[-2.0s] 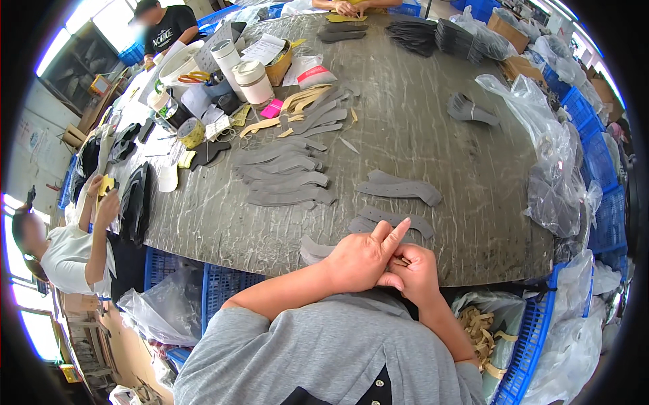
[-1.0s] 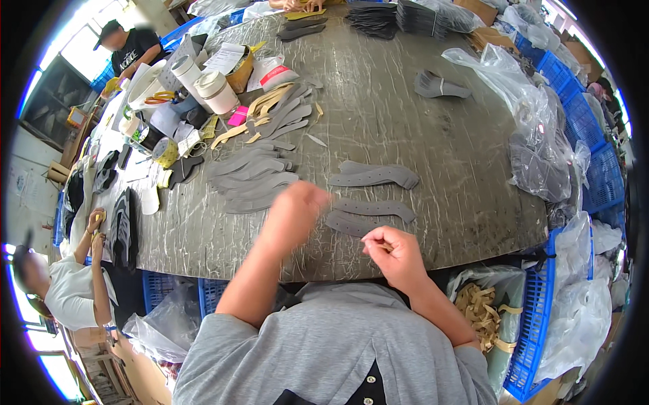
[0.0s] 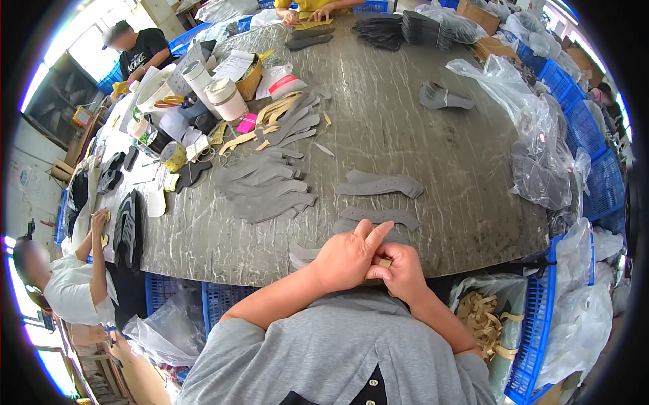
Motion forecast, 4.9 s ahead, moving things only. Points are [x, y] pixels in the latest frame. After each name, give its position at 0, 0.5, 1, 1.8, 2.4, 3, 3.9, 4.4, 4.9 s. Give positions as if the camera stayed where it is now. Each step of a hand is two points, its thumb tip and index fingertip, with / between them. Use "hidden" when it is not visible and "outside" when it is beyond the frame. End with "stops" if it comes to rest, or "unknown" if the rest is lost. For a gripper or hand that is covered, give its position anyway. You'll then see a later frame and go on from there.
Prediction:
gray curved fabric strip: [306, 255] [309, 261] [362, 272] [374, 243] [372, 237] [372, 238] [369, 235] [358, 235] hidden
tan backing paper strip: [384, 262] [389, 262] [394, 278] hidden hidden hidden hidden hidden hidden
left hand: [392, 279]/[386, 222] [393, 290]/[392, 231] [374, 242]/[380, 228] [336, 230]/[330, 229] [339, 229]/[334, 227] [342, 230]/[336, 227] [340, 227]/[334, 225] [282, 212]/[276, 205] [398, 272]/[396, 214]
right hand: [370, 264]/[370, 257] [374, 264]/[372, 262] [388, 245]/[388, 246] [470, 290]/[476, 288] [402, 244]/[410, 240] [400, 246]/[408, 242] [391, 261]/[393, 240] [371, 266]/[378, 225] [376, 253]/[375, 248]

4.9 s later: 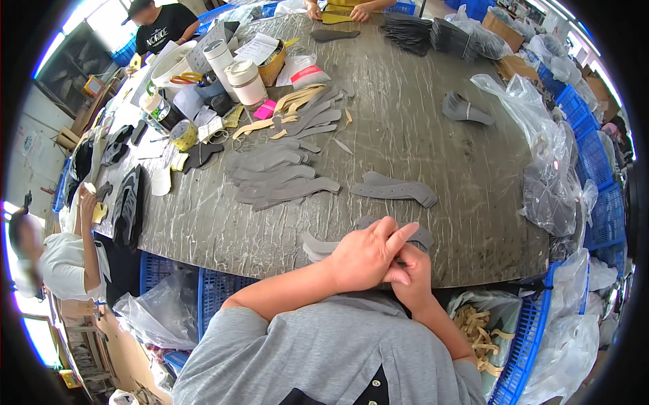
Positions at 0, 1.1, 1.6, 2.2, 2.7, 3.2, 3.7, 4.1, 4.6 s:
gray curved fabric strip: [319, 247] [329, 251] hidden hidden hidden [370, 265] [395, 240] [389, 244] [385, 253]
tan backing paper strips: hidden hidden hidden hidden hidden hidden [431, 252] [442, 285] [436, 282]
left hand: [406, 281]/[411, 223] [398, 291]/[404, 208] [383, 258]/[409, 216] [388, 294]/[414, 219] [381, 273]/[405, 207] [391, 241]/[395, 219] [358, 242]/[367, 241] [350, 237]/[346, 233] [349, 243]/[346, 240]
right hand: [386, 259]/[385, 253] [381, 257]/[380, 252] [384, 254]/[382, 254] [382, 257]/[380, 256] [384, 250]/[379, 252] [396, 251]/[392, 251] [468, 237]/[470, 239] [430, 264]/[437, 256] [414, 262]/[419, 260]

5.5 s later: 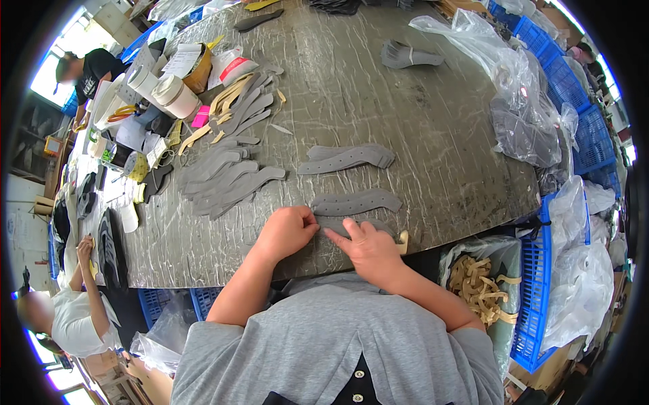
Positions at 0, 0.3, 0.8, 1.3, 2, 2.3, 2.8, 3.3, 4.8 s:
gray curved fabric strip: hidden hidden hidden [282, 245] [364, 212] [352, 220] [350, 223] [350, 223] hidden
tan backing paper strips: [404, 242] [436, 269] hidden hidden [429, 219] [429, 253] [404, 263] hidden [381, 269]
left hand: [316, 227]/[309, 224] [317, 226]/[312, 223] [238, 200]/[215, 183] [375, 276]/[368, 201] [316, 217]/[311, 213] [310, 224]/[305, 221] [313, 222]/[310, 218] [316, 221]/[313, 217] [374, 270]/[371, 204]
right hand: [354, 248]/[333, 231] [389, 249]/[374, 229] [362, 229]/[362, 217] [347, 238]/[348, 238] [454, 188]/[452, 192] [415, 220]/[421, 214] [385, 226]/[392, 223] [385, 228]/[384, 220] [346, 240]/[344, 233]

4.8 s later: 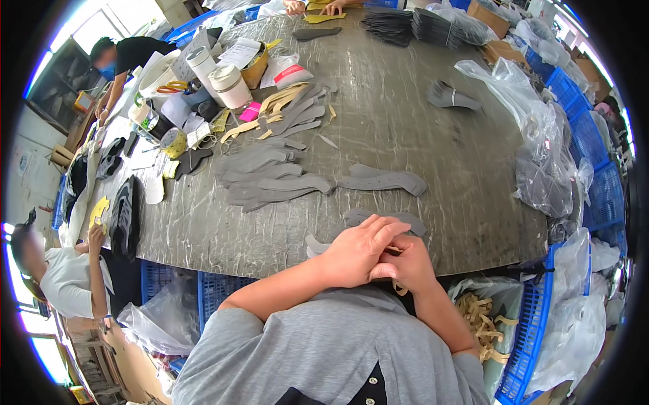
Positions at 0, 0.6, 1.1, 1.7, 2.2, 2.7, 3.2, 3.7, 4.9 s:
gray curved fabric strip: [318, 246] [339, 252] [356, 257] [417, 263] [378, 236] [372, 237] [370, 238] [361, 236] hidden
tan backing paper strips: [400, 286] [397, 282] [397, 269] [428, 272] [453, 258] [413, 268] [409, 273] [431, 264] [385, 282]
left hand: [398, 282]/[404, 224] [386, 278]/[401, 225] [382, 219]/[388, 215] [377, 243]/[388, 229] [332, 226]/[328, 226] [336, 231]/[331, 229] [336, 232]/[331, 229] [337, 233]/[332, 230] [396, 266]/[395, 216]
right hand: [374, 254]/[372, 247] [371, 252]/[368, 246] [392, 239]/[388, 238] [432, 234]/[425, 235] [475, 233]/[477, 234] [404, 241]/[410, 238] [401, 242]/[409, 238] [389, 255]/[373, 240] [374, 258]/[374, 247]

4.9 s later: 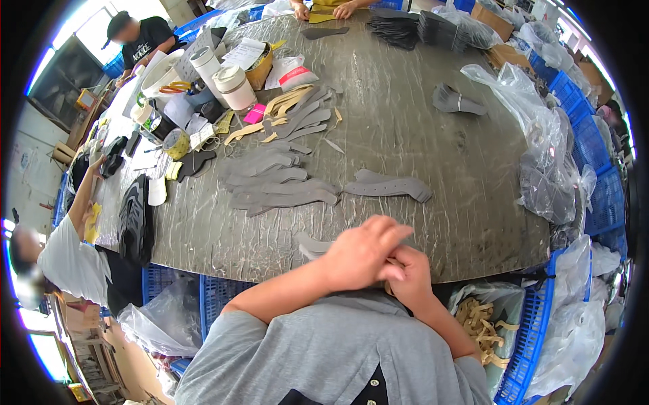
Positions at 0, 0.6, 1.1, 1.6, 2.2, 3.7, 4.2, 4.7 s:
gray curved fabric strip: [312, 246] [328, 256] [399, 246] [386, 252] [381, 248] [371, 235] [373, 199] hidden
tan backing paper strips: [389, 289] [394, 288] [419, 275] [426, 287] [417, 291] [455, 276] [449, 233] [395, 256]
gray perforated shoe panel: [415, 230] [415, 230] [415, 230] [415, 230] [399, 242] [377, 232] [375, 196] [394, 203]
left hand: [402, 274]/[401, 223] [402, 282]/[414, 235] [380, 244]/[380, 236] [351, 245]/[347, 242] [351, 244]/[346, 241] [338, 229]/[333, 227] [310, 216]/[305, 196] [409, 281]/[412, 210]
right hand: [379, 265]/[380, 254] [382, 264]/[381, 262] [444, 242]/[442, 236] [418, 257]/[424, 250] [412, 253]/[419, 249] [413, 260]/[412, 241] [396, 216]/[399, 194] [378, 264]/[382, 249]

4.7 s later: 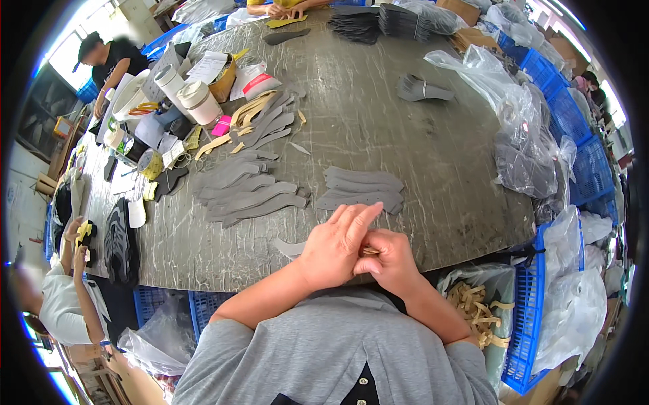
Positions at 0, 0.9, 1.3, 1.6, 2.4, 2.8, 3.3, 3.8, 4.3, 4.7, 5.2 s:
gray curved fabric strip: [290, 248] [361, 272] [359, 242] [365, 244] [356, 241] [346, 240] [334, 233] hidden hidden hidden hidden
gray curved fabric strip: hidden hidden hidden hidden hidden hidden hidden [289, 256] [323, 270] [351, 281] [352, 242]
tan backing paper strips: [369, 251] [385, 259] hidden hidden hidden hidden hidden hidden hidden hidden hidden
left hand: [385, 274]/[379, 203] [361, 245]/[368, 236] [313, 237]/[308, 236] [322, 241]/[317, 240] [322, 241]/[317, 239] [323, 240]/[318, 237] [248, 210]/[241, 204] [378, 281]/[368, 214] [363, 257]/[373, 222] [363, 246]/[365, 239] [311, 231]/[307, 233]
right hand: [353, 260]/[356, 245] [396, 227]/[391, 230] [477, 296]/[479, 295] [448, 262]/[450, 264] [389, 243]/[397, 240] [375, 253]/[355, 241] [366, 232]/[366, 200] [346, 263]/[349, 252] [351, 255]/[351, 256] [379, 233]/[375, 235] [390, 252]/[397, 247]

